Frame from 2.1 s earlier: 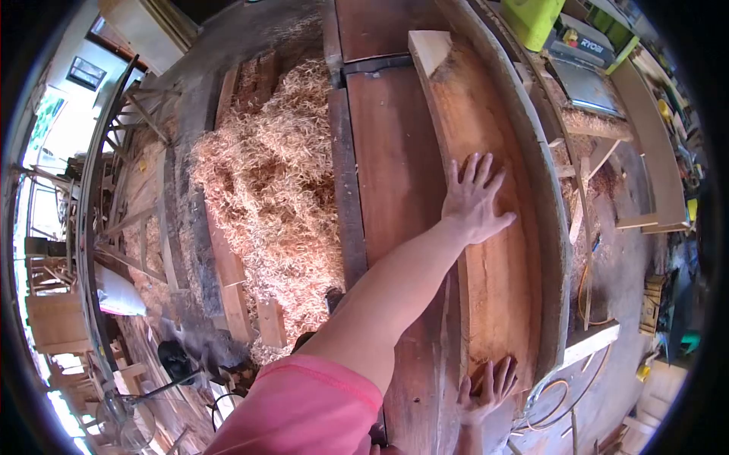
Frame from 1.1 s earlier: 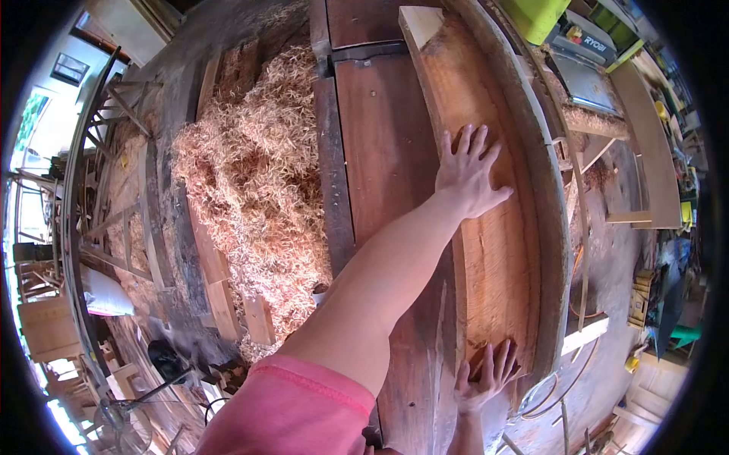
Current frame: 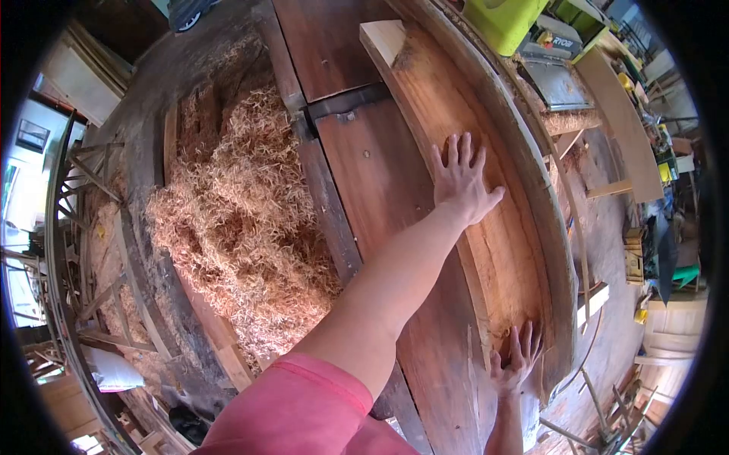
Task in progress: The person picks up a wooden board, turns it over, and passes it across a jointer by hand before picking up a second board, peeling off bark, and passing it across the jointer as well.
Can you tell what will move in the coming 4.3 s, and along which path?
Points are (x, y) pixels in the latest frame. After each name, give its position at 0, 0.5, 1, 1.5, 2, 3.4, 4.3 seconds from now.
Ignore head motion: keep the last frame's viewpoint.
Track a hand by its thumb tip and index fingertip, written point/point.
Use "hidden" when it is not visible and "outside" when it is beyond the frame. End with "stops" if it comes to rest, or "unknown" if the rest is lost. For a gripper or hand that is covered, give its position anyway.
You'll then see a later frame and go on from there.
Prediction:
wooden board with a pale cut corner: (477, 182) (468, 163) (448, 108) (385, 41) (381, 30) (373, 20) (363, 9)

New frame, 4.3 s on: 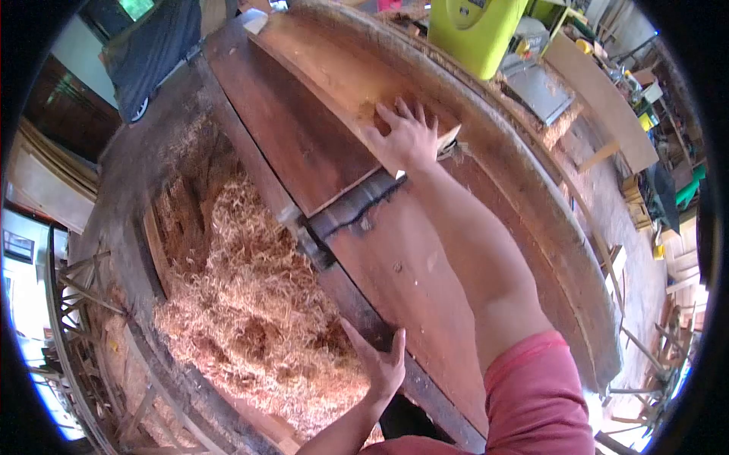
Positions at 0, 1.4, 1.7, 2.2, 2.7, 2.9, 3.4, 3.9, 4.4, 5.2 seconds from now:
wooden board with a pale cut corner: (336, 77) (258, 131) (235, 198) (248, 388) outside outside outside (565, 433) (572, 367) (572, 350)
left hand: (402, 334)/(341, 323) (217, 234)/(229, 232) (220, 345)/(227, 337) outside outside outside outside (566, 429)/(567, 414) (593, 371)/(589, 346) (572, 329)/(567, 300)
right hand: (370, 131)/(381, 105) (456, 232)/(478, 192) (562, 360)/(583, 355) (285, 350)/(262, 355) (427, 451)/(407, 446) outside outside outside (569, 443)/(588, 418) (569, 426)/(584, 401)

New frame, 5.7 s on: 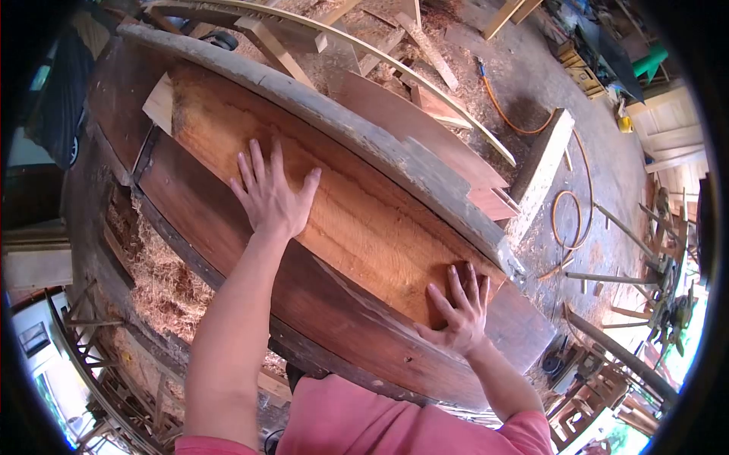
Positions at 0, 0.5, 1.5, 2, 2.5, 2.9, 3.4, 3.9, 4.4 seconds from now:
wooden board with a pale cut corner: (319, 199) (307, 195) (246, 147) (211, 139) (197, 128) (204, 111) (176, 107) (173, 111) (149, 114)
right hand: (419, 326)/(431, 289) (403, 317)/(414, 277) (358, 289)/(373, 242) (330, 272)/(345, 222) (304, 253)/(322, 204) (288, 237)/(300, 187) (260, 216)/(268, 169) (231, 192)/(231, 145) (200, 174)/(206, 130)

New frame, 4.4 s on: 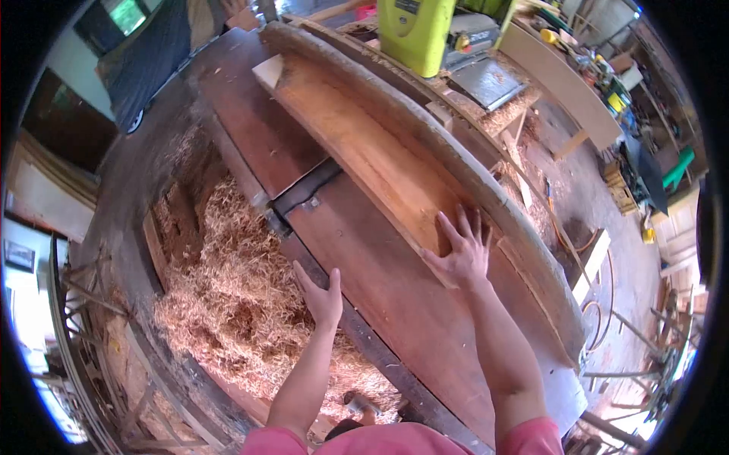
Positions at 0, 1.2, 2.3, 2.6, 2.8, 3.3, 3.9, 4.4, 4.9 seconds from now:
wooden board with a pale cut corner: (370, 159) (337, 126) (325, 117) (323, 116) (322, 115) (317, 111) (307, 105) (302, 100) (295, 95)
right hand: (425, 252)/(441, 215) (384, 207)/(401, 170) (363, 183)/(380, 149) (359, 179)/(375, 145) (357, 176)/(372, 142) (348, 167)/(365, 135) (338, 157)/(354, 126) (329, 149)/(347, 119) unknown

